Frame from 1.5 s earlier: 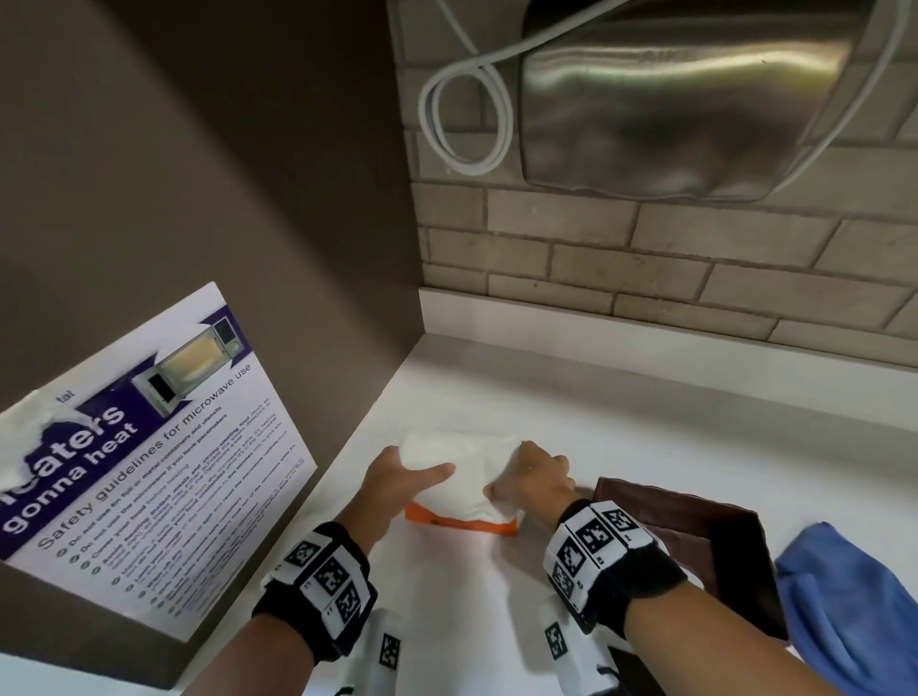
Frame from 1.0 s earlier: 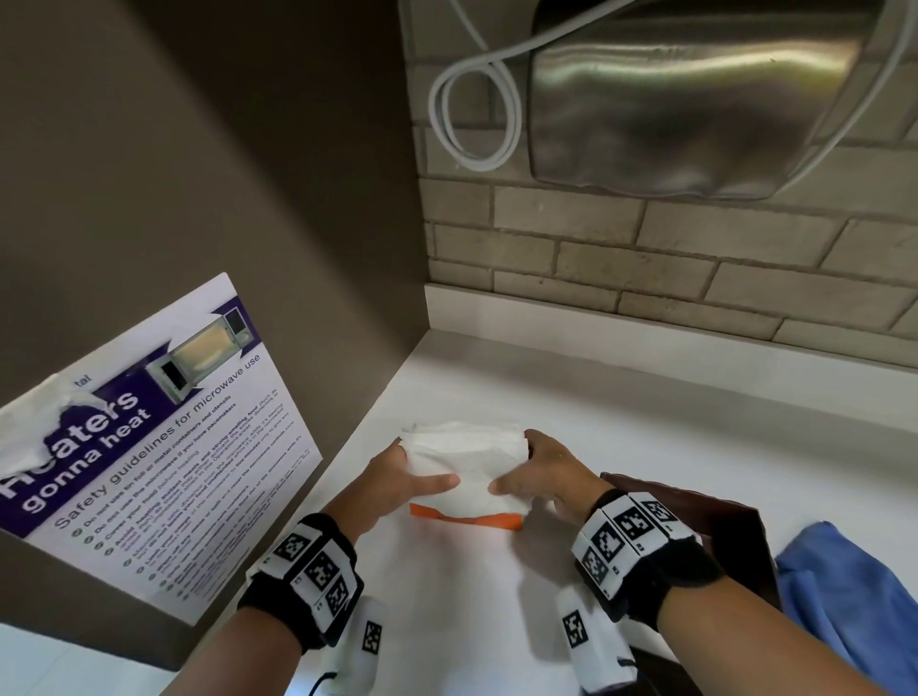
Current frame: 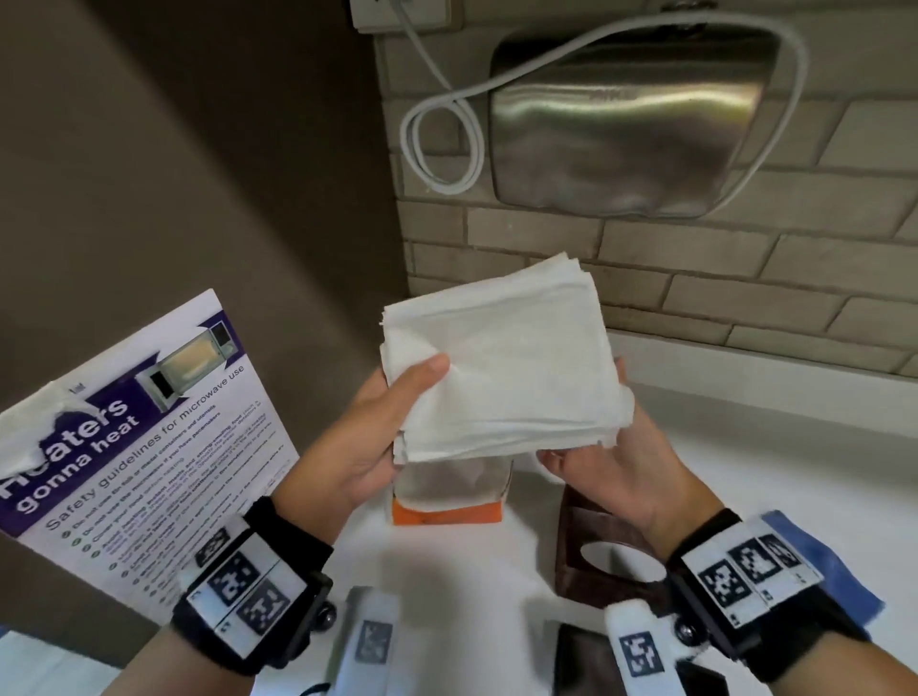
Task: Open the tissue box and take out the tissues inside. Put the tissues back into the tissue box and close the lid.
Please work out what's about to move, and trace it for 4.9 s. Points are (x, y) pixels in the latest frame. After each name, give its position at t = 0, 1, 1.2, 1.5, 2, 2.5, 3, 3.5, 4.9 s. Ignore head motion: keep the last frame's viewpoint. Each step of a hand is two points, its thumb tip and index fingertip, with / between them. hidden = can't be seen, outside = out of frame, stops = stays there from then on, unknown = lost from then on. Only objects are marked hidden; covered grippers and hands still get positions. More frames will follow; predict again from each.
first stack of white tissues: (502, 362) (665, 536) (653, 530) (665, 538) (617, 533) stops
second stack of white tissues: (450, 484) (450, 484) (450, 484) (450, 484) (450, 484) (448, 467) (442, 478) (442, 469) (449, 407)
left hand: (445, 365)/(457, 339) (603, 533)/(605, 507) (606, 550)/(604, 516) (622, 552)/(612, 542) (487, 459)/(502, 456) (444, 481)/(412, 463) (446, 493)/(444, 447) (434, 491)/(431, 449) (417, 430)/(413, 349)
right hand: (612, 358)/(539, 363) (679, 527)/(694, 513) (682, 537)/(693, 504) (665, 537)/(644, 483) (577, 475)/(559, 446) (453, 496)/(456, 496) (469, 512)/(465, 457) (474, 496)/(484, 455) (485, 443)/(506, 421)

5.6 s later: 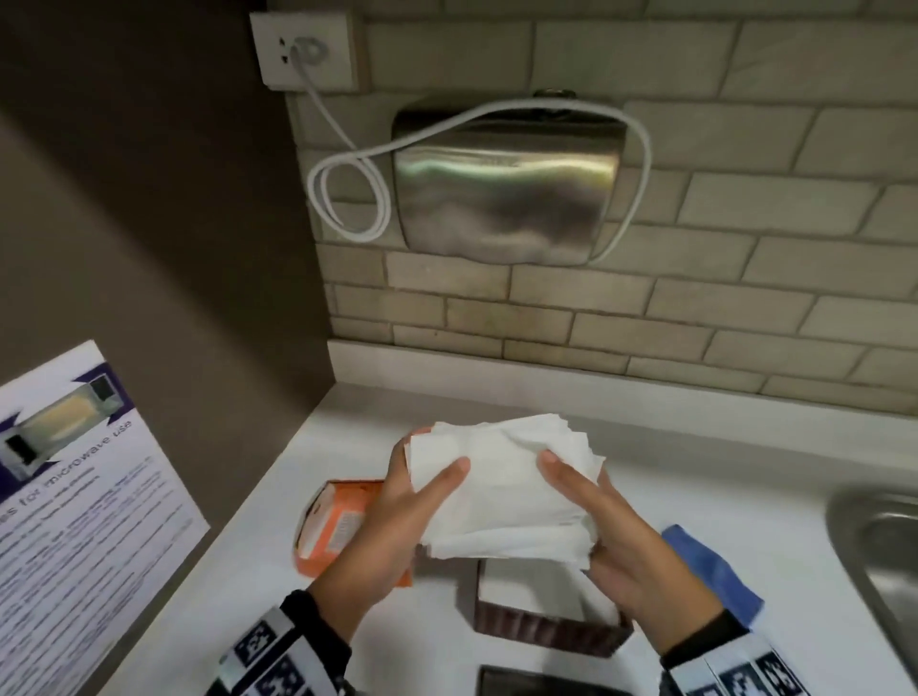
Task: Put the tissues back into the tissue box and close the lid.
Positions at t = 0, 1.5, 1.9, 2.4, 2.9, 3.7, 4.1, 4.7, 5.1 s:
second stack of white tissues: (505, 488) (564, 547) (560, 561) (552, 565) (550, 564) (563, 560) (565, 565) (563, 566) (553, 568)
left hand: (464, 463)/(442, 427) (537, 551)/(541, 512) (532, 550)/(527, 496) (524, 574)/(529, 518) (503, 559)/(531, 512) (500, 581)/(533, 520) (513, 579)/(529, 522) (556, 587)/(554, 538) (474, 570)/(521, 526)
right hand: (544, 460)/(541, 437) (595, 546)/(586, 505) (584, 566)/(577, 508) (600, 575)/(577, 521) (601, 571)/(590, 538) (625, 584)/(599, 570) (628, 572)/(592, 530) (626, 616)/(610, 609) (622, 581)/(584, 524)

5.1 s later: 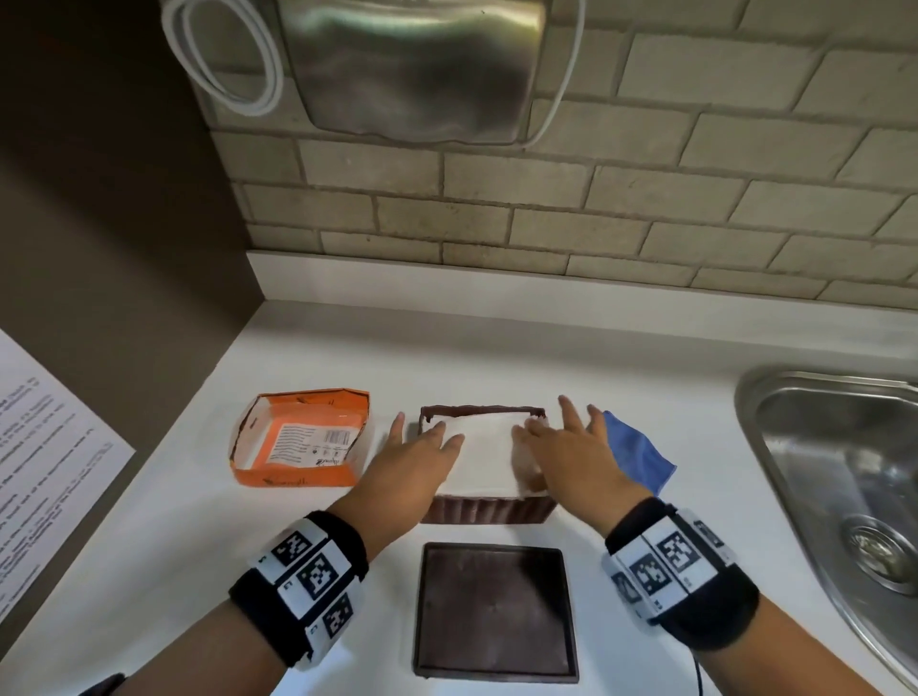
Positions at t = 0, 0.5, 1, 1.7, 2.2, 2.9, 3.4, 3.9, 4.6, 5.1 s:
brown woven tissue box: (488, 469) (488, 469) (488, 469) (488, 469) (488, 469) (488, 469) (488, 469) (488, 467) (488, 480) (501, 451)
flat dark brown box lid: (495, 611) (495, 611) (495, 611) (505, 621) (524, 593) (488, 445) (488, 446) (488, 447) (487, 472) (502, 489)
left hand: (412, 465)/(457, 422) (407, 467)/(461, 422) (407, 469)/(464, 422) (402, 584)/(450, 548) (432, 577)/(445, 532) (427, 416)/(421, 451) (424, 416)/(420, 427) (451, 416)/(445, 420) (469, 454)/(459, 440) (469, 486)/(426, 382)
right hand: (549, 459)/(516, 414) (549, 470)/(539, 457) (539, 449)/(527, 418) (555, 579)/(569, 581) (570, 582)/(606, 610) (542, 432)/(543, 437) (545, 433)/(552, 446) (531, 410)/(532, 426) (504, 455)/(516, 433) (618, 398)/(522, 424)

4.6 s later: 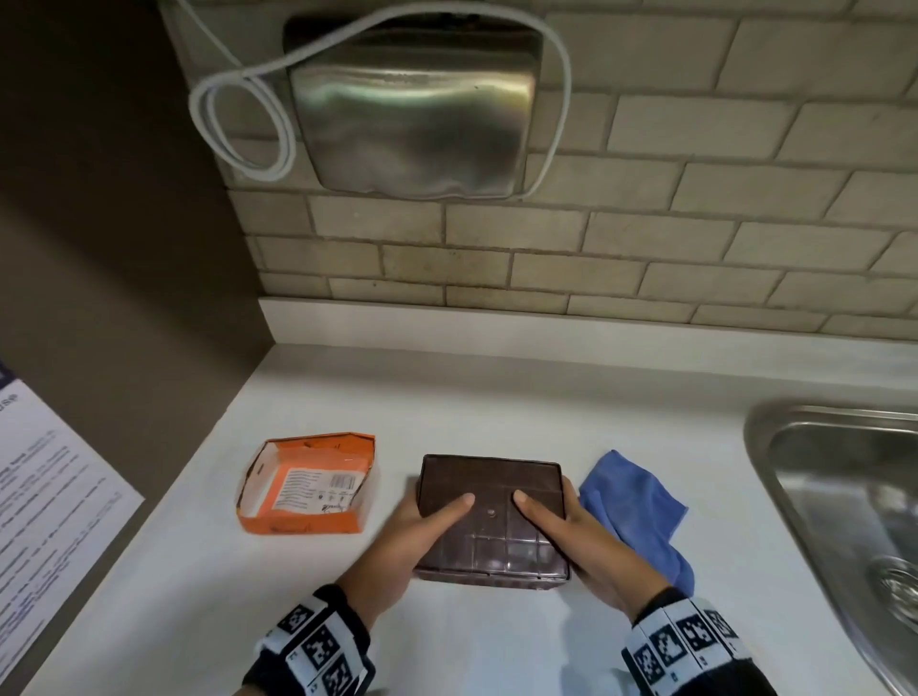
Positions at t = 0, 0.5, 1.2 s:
brown woven tissue box: (492, 528) (501, 501) (517, 506)
flat dark brown box lid: (492, 518) (505, 539) hidden
left hand: (474, 499)/(464, 484) (472, 536)/(429, 429) (457, 523)/(445, 443)
right hand: (508, 500)/(521, 475) (620, 442)/(525, 468) (576, 466)/(551, 451)

